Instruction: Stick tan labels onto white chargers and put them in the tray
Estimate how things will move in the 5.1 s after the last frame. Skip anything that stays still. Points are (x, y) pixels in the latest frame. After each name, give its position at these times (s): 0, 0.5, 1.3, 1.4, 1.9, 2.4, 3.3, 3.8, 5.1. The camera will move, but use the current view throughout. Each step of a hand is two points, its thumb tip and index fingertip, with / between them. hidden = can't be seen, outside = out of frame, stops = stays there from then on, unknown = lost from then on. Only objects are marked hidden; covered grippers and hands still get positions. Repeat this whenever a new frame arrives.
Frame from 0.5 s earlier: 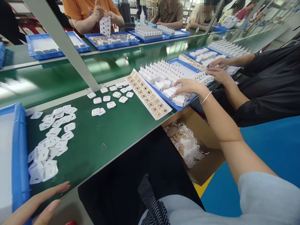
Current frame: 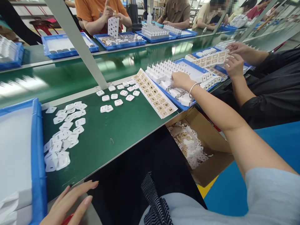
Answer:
white charger: hidden hidden (165, 82) (166, 80) (139, 92) (140, 91) (116, 133) (113, 156) (122, 176)
white charger: hidden hidden (169, 82) (170, 77) (151, 99) (150, 98) (129, 132) (127, 145) (135, 170)
white printed faceplate label: hidden hidden hidden hidden hidden hidden (116, 122) (97, 157) (119, 134)
right hand: (169, 86)/(170, 81) (171, 85)/(170, 81) (166, 87)/(168, 78) (168, 83)/(170, 73) (168, 82)/(165, 79) (148, 100)/(150, 94) (126, 143)/(122, 128) (125, 156)/(123, 134) (117, 134)/(120, 136)

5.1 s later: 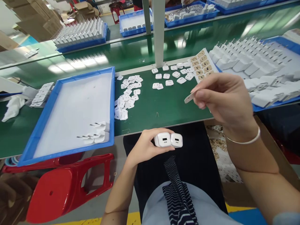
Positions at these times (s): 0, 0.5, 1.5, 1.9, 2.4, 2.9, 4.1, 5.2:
white charger: (163, 139) (161, 138) (165, 140) (162, 140) (164, 142) (164, 142) (164, 140) (141, 145)
white charger: (176, 140) (172, 130) (178, 135) (174, 134) (172, 134) (173, 134) (175, 134) (150, 139)
white printed faceplate label: (190, 97) (182, 120) (175, 123) (184, 127) (175, 133) (176, 134) (175, 133) (149, 139)
left hand: (177, 150)/(176, 136) (173, 139)/(167, 125) (180, 145)/(175, 130) (175, 143)/(172, 128) (173, 142)/(171, 130) (174, 142)/(172, 130) (178, 144)/(171, 129) (153, 147)/(146, 137)
right hand: (188, 96)/(190, 99) (184, 119)/(186, 119) (177, 125)/(179, 125) (186, 123)/(185, 124) (179, 130)/(178, 131) (177, 130)/(179, 132) (173, 130)/(182, 130) (141, 108)/(143, 103)

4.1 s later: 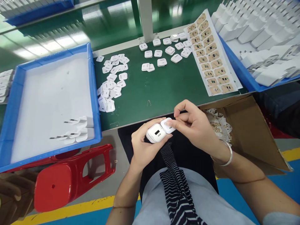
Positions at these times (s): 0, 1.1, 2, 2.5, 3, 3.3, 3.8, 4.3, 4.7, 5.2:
white charger: (156, 133) (129, 141) (141, 138) stops
white charger: (168, 126) (140, 133) (154, 126) (154, 126) stops
white printed faceplate label: (168, 125) (140, 133) hidden hidden hidden hidden hidden hidden hidden (155, 127)
white printed faceplate label: hidden (126, 91) (137, 139) (139, 139) (140, 140) (140, 140) (140, 141) (141, 140) (141, 141) (143, 138)
left hand: (171, 136)/(164, 121) (144, 141)/(136, 131) (160, 142)/(150, 126) (164, 145)/(152, 127) (163, 146)/(153, 127) (163, 145)/(152, 127) (163, 143)/(153, 127) (165, 148)/(153, 127) (165, 148)/(154, 129) (162, 145)/(153, 126)
right hand: (166, 122)/(176, 121) (128, 97)/(130, 91) (147, 142)/(136, 146) (149, 143)/(140, 148) (150, 143)/(141, 147) (149, 142)/(140, 145) (149, 144)/(142, 147) (150, 143)/(143, 147) (151, 145)/(142, 149) (152, 145)/(143, 146)

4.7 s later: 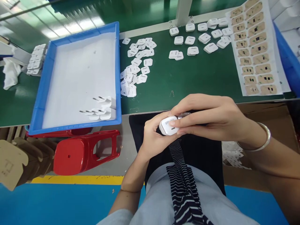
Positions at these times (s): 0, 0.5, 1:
left hand: (189, 138)/(180, 117) (188, 134)/(179, 114) (185, 133)/(179, 116)
right hand: (180, 131)/(172, 133) (179, 132)/(170, 131) (164, 136)/(155, 116)

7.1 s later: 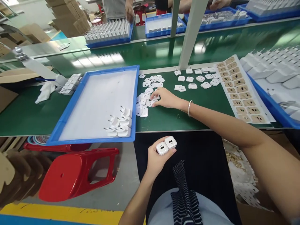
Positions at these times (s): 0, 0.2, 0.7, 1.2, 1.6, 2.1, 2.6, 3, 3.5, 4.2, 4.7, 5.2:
white charger: (162, 148) (161, 146) (152, 144) (162, 140) (165, 142) (167, 144) (171, 144) (171, 146) (172, 146) (173, 146) stops
white charger: (171, 142) (170, 139) (161, 135) (173, 132) (176, 134) (180, 137) (182, 138) (184, 139) (185, 140) (187, 140) (187, 139) (190, 141)
white printed faceplate label: hidden hidden (157, 104) (179, 120) (191, 116) (189, 114) (194, 135) (191, 139) (192, 138) (190, 139) (190, 138) (193, 140)
white printed faceplate label: (153, 101) (151, 102) (154, 105) (169, 119) (170, 120) (175, 121) (179, 122) (180, 123) (181, 124) (182, 125) (183, 124) (186, 126)
left hand: (176, 150)/(170, 138) (176, 146)/(170, 135) (168, 142)/(163, 132) (180, 139)/(173, 125) (181, 141)/(175, 126) (187, 146)/(179, 128) (192, 146)/(185, 129) (191, 148)/(186, 132) (191, 148)/(188, 132) (192, 149)/(189, 131) (193, 150)/(190, 132) (196, 152)/(192, 134)
right hand: (152, 106)/(150, 101) (152, 107)/(150, 102) (156, 109)/(155, 104) (175, 119)/(175, 120) (188, 118)/(187, 120) (189, 116)/(184, 111) (198, 137)/(182, 131) (194, 142)/(180, 137) (197, 142)/(179, 137) (195, 144)/(171, 126) (194, 144)/(170, 127) (195, 145)/(175, 130)

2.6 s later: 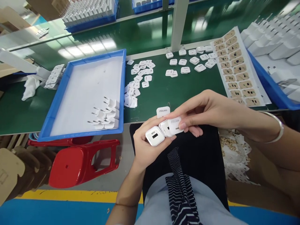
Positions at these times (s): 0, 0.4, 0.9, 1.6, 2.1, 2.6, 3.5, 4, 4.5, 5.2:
white charger: (155, 136) (155, 137) (156, 137) (157, 136) (158, 136) (159, 136) (157, 137) (155, 145) (156, 141) (156, 130)
white charger: (166, 128) (168, 130) (170, 130) (171, 130) (172, 129) (174, 131) (172, 132) (171, 138) (172, 135) (164, 120)
white printed faceplate label: (175, 125) (172, 129) (173, 128) (172, 129) (174, 129) (175, 130) (173, 132) (172, 138) (172, 135) (165, 118)
white printed faceplate label: (163, 112) (164, 113) (166, 113) (167, 115) (167, 114) (171, 116) (170, 116) (168, 120) (168, 118) (175, 119)
left hand: (177, 136)/(169, 119) (176, 138)/(170, 122) (176, 138)/(171, 122) (177, 138)/(173, 121) (178, 140)/(174, 122) (180, 142)/(176, 124) (179, 142)/(176, 125) (178, 146)/(175, 129) (180, 144)/(177, 128) (173, 128)/(162, 110)
right hand: (178, 127)/(164, 122) (175, 132)/(161, 128) (178, 133)/(160, 128) (177, 134)/(153, 117) (176, 134)/(154, 117) (177, 135)/(158, 121) (170, 135)/(157, 111) (173, 126)/(158, 120) (175, 122)/(173, 119) (174, 116)/(178, 117)

